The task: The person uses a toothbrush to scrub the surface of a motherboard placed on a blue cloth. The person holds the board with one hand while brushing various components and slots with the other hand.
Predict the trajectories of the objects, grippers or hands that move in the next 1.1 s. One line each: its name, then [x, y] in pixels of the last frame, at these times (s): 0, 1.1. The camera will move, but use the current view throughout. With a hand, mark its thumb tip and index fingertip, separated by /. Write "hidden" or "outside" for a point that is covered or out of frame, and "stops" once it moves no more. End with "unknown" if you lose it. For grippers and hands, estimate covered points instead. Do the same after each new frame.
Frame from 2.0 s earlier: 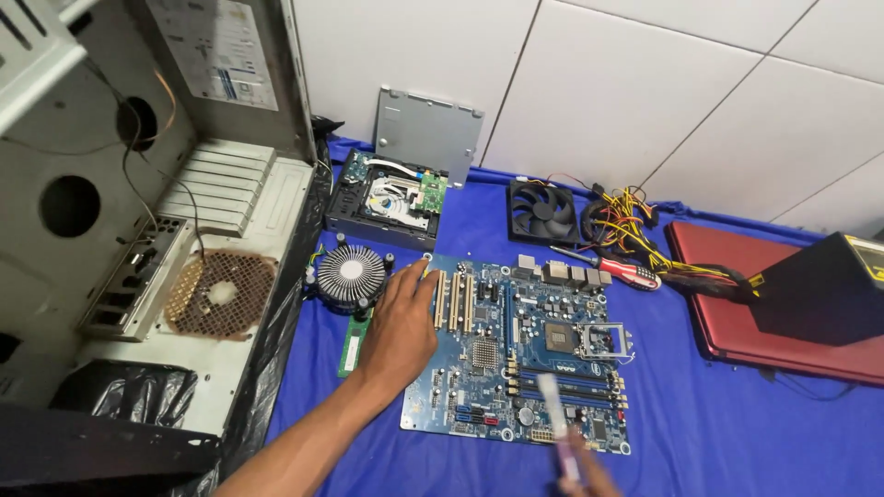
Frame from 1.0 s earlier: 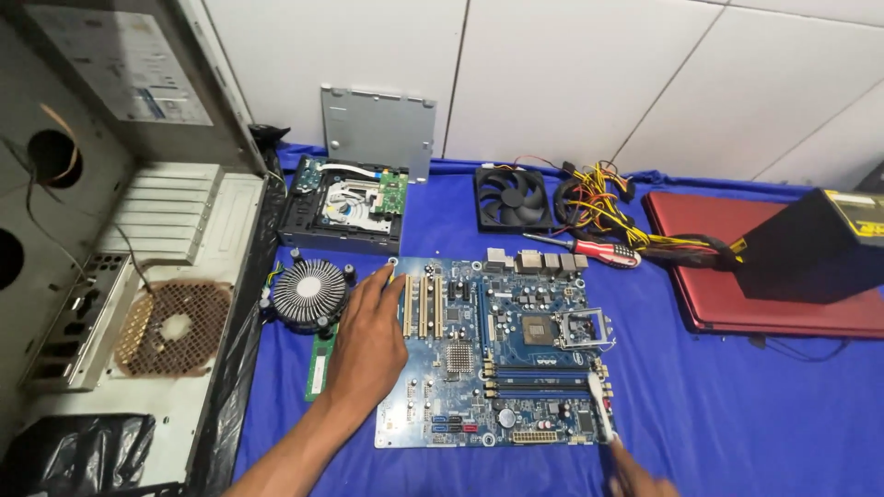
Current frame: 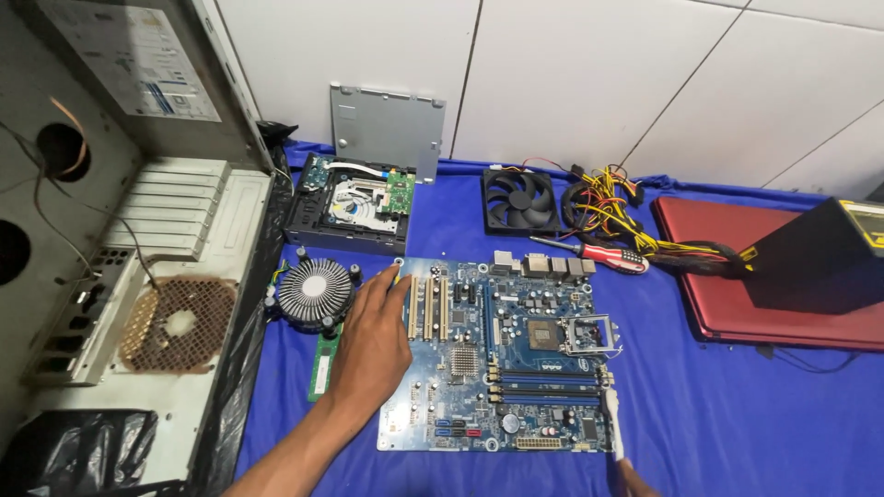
white toothbrush: [617, 439] [608, 407]
right hand: [624, 438]/[625, 463] [616, 456]/[615, 418]

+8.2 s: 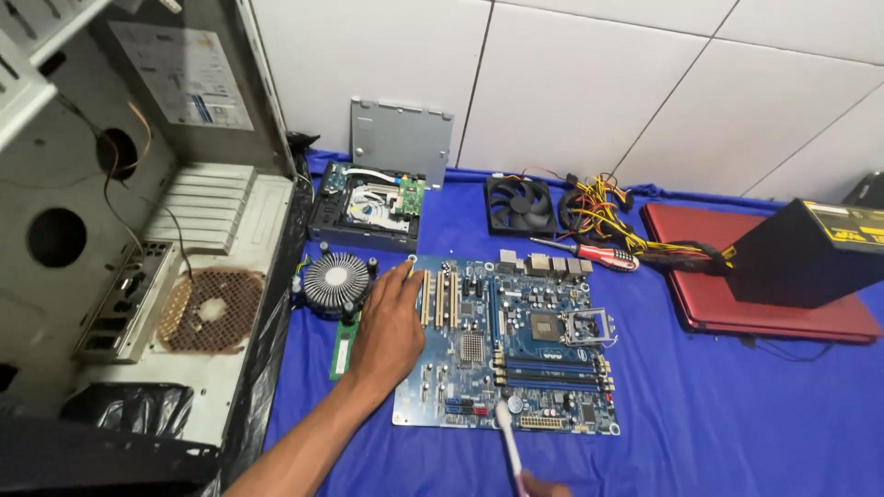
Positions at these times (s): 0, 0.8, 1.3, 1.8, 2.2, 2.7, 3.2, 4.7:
white toothbrush: hidden hidden [500, 397] [513, 368] [523, 343] [527, 326] [524, 331] [528, 348]

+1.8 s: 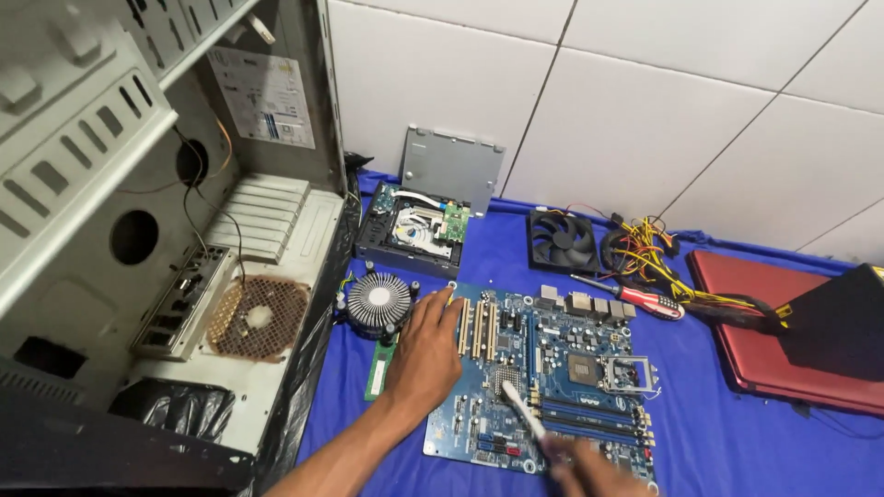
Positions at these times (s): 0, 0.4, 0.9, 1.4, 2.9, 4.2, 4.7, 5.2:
white toothbrush: [539, 398] [552, 374] [557, 357] [553, 361] [557, 379] [567, 371] [545, 373] [540, 376]

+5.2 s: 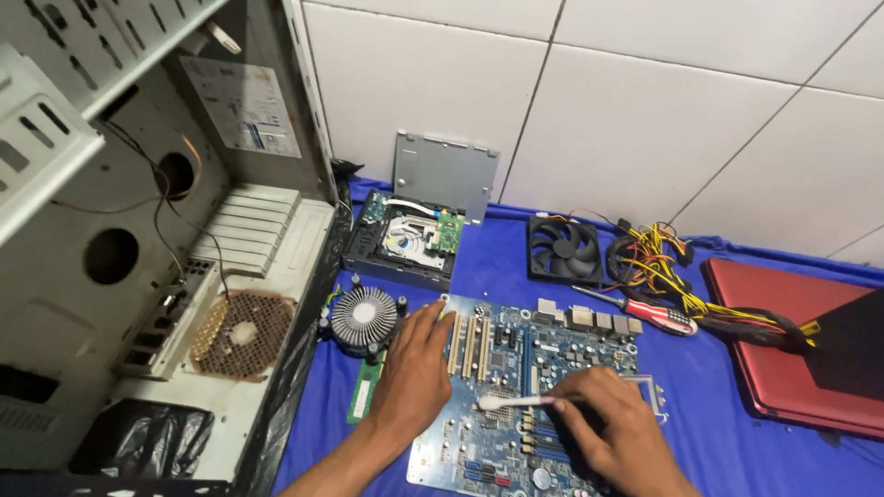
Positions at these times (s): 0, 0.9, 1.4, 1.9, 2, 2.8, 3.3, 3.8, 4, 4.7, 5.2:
white toothbrush: [533, 400] [552, 402] [510, 376] [524, 350] [517, 350] [518, 350] [528, 371] [546, 344] [550, 344] [552, 342] [557, 374]
right hand: [560, 402]/[556, 398] [574, 402]/[570, 403] [552, 384]/[536, 378] [555, 364]/[541, 351] [553, 362]/[536, 351] [549, 360]/[537, 355] [561, 368]/[547, 366] [584, 361]/[569, 349] [585, 374]/[568, 358] [583, 373]/[559, 350] [577, 420]/[564, 391]

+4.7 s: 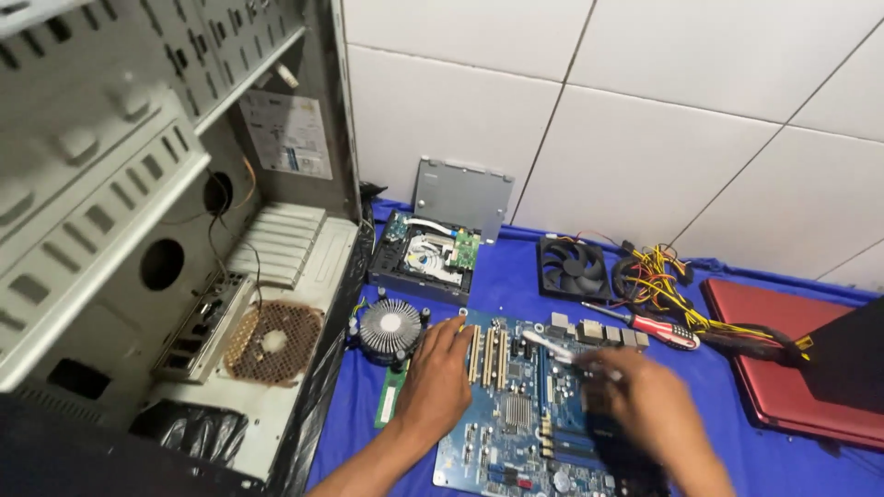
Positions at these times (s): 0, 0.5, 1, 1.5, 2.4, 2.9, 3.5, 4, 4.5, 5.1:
white toothbrush: [566, 355] [572, 385] [578, 413] [578, 434] [596, 413] [616, 415] [619, 449] [622, 440] [621, 434] [606, 428]
right hand: [597, 385]/[573, 363] [593, 429]/[579, 402] [577, 455]/[579, 429] [571, 475]/[579, 469] [588, 443]/[594, 438] [603, 450]/[611, 444] [617, 488]/[620, 467] [624, 487]/[624, 459] [620, 486]/[623, 462] [605, 474]/[603, 449]

